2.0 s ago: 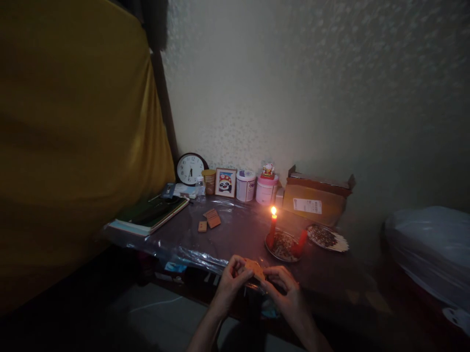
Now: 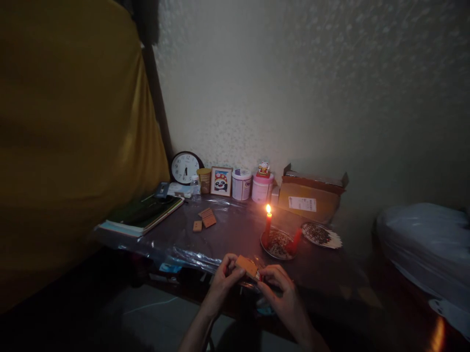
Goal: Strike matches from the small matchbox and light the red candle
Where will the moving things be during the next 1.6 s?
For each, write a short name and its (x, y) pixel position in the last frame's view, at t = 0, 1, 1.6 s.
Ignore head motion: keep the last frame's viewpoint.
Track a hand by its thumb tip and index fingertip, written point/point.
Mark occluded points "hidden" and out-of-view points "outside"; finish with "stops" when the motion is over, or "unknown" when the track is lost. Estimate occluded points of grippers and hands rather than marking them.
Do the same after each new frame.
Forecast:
right hand: (261, 282)/(259, 280) (260, 282)/(259, 280) (268, 271)/(266, 272)

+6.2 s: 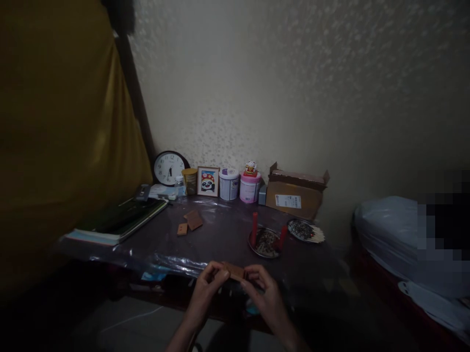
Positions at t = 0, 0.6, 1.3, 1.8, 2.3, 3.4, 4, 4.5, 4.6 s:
left hand: (227, 271)/(225, 274) (228, 271)/(226, 274) (227, 273)/(224, 274) (229, 276)/(224, 276) (234, 280)/(226, 280) (232, 280)/(225, 278) (225, 275)/(223, 263) (223, 270)/(229, 258) (223, 269)/(230, 257)
right hand: (243, 280)/(245, 274) (245, 281)/(244, 276) (247, 283)/(244, 277) (248, 282)/(246, 279) (250, 281)/(248, 287) (258, 284)/(255, 288) (253, 279)/(254, 280) (248, 281)/(249, 286) (246, 283)/(248, 289)

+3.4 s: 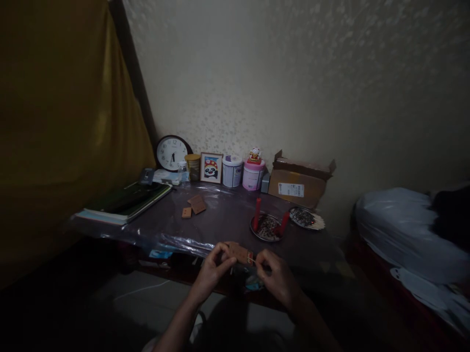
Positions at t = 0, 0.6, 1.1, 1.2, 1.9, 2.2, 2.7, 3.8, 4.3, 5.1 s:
left hand: (236, 259)/(229, 257) (230, 254)/(228, 244) (228, 249)/(233, 239) (227, 249)/(234, 239) (232, 251)/(240, 242) (233, 249)/(237, 243) (233, 246)/(237, 242) (243, 263)/(244, 245) (236, 257)/(241, 244) (236, 257)/(241, 246)
right hand: (260, 264)/(257, 267) (255, 259)/(256, 260) (250, 261)/(252, 265) (249, 262)/(250, 268) (251, 263)/(251, 268) (251, 262)/(251, 266) (249, 262)/(250, 266) (249, 261)/(254, 263) (266, 244)/(268, 234) (267, 243)/(266, 245)

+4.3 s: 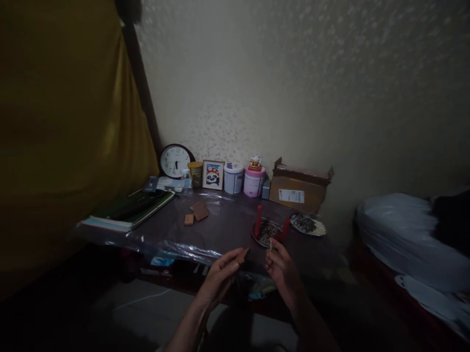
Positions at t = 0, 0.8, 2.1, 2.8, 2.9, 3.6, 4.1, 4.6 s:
small brown matchbox: (242, 256) (243, 256) (236, 259) (241, 269) stops
wooden matchstick: (271, 244) (267, 250) (260, 253) (250, 267) (249, 267) (250, 269) (255, 263) (267, 255)
left hand: (238, 263)/(243, 250) (238, 263)/(243, 253) (228, 265)/(232, 256) (236, 277)/(238, 264) stops
right hand: (268, 251)/(269, 241) (269, 250)/(268, 252) (266, 251)/(264, 251) (258, 272)/(252, 267) (257, 272)/(252, 268) (259, 273)/(252, 270) (266, 270)/(260, 267) (273, 260)/(268, 257)

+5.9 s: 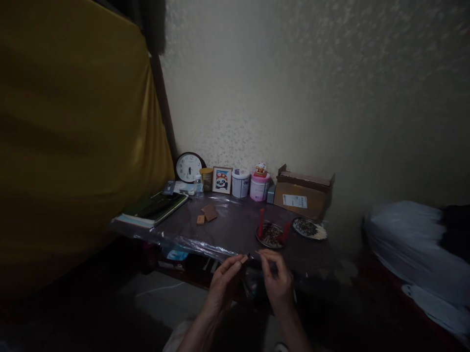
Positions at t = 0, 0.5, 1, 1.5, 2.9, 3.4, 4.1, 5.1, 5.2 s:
small brown matchbox: (245, 259) (245, 258) (244, 263) (237, 262) (223, 272) (224, 269) (244, 228) (239, 230) (239, 230)
wooden matchstick: (255, 257) (251, 256) (264, 252) (267, 251) (270, 234) (273, 227) (279, 210) (271, 211) (270, 211)
left hand: (240, 263)/(242, 257) (241, 263)/(242, 257) (238, 264)/(239, 258) (231, 267)/(233, 261) (219, 272)/(222, 268) (219, 271)/(222, 267) (239, 231)/(241, 227) (234, 233)/(236, 230) (235, 234)/(236, 230)
right hand: (264, 258)/(261, 258) (261, 264)/(256, 264) (270, 255)/(268, 256) (274, 252)/(272, 257) (277, 235)/(275, 239) (281, 227)/(278, 232) (287, 210)/(285, 215) (278, 211)/(278, 213) (277, 212)/(278, 213)

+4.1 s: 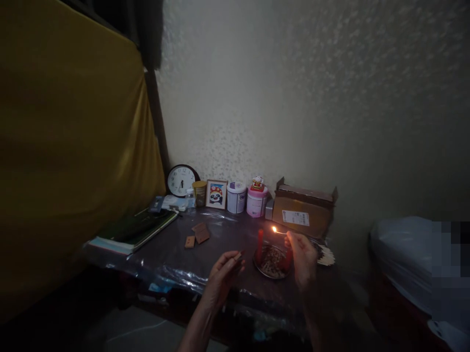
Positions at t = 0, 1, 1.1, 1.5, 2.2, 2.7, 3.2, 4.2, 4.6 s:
small brown matchbox: (239, 256) (234, 259) (234, 259) (234, 259) (233, 258) (232, 258) (231, 257) (226, 255) (227, 255)
wooden matchstick: (281, 233) (271, 234) (271, 234) (272, 234) (270, 232) (270, 231) (268, 228) (266, 225) (264, 227)
left hand: (234, 261)/(236, 256) (228, 263)/(230, 258) (228, 264)/(231, 259) (228, 264)/(231, 259) (228, 263)/(230, 259) (227, 263)/(229, 258) (225, 261)/(228, 256) (220, 259)/(224, 254) (220, 259)/(224, 254)
right hand: (290, 234)/(288, 239) (279, 235)/(280, 236) (279, 236)/(280, 237) (279, 237)/(280, 238) (276, 238)/(278, 238) (273, 236)/(277, 237) (273, 232)/(275, 233) (271, 228)/(273, 230) (269, 229)/(271, 231)

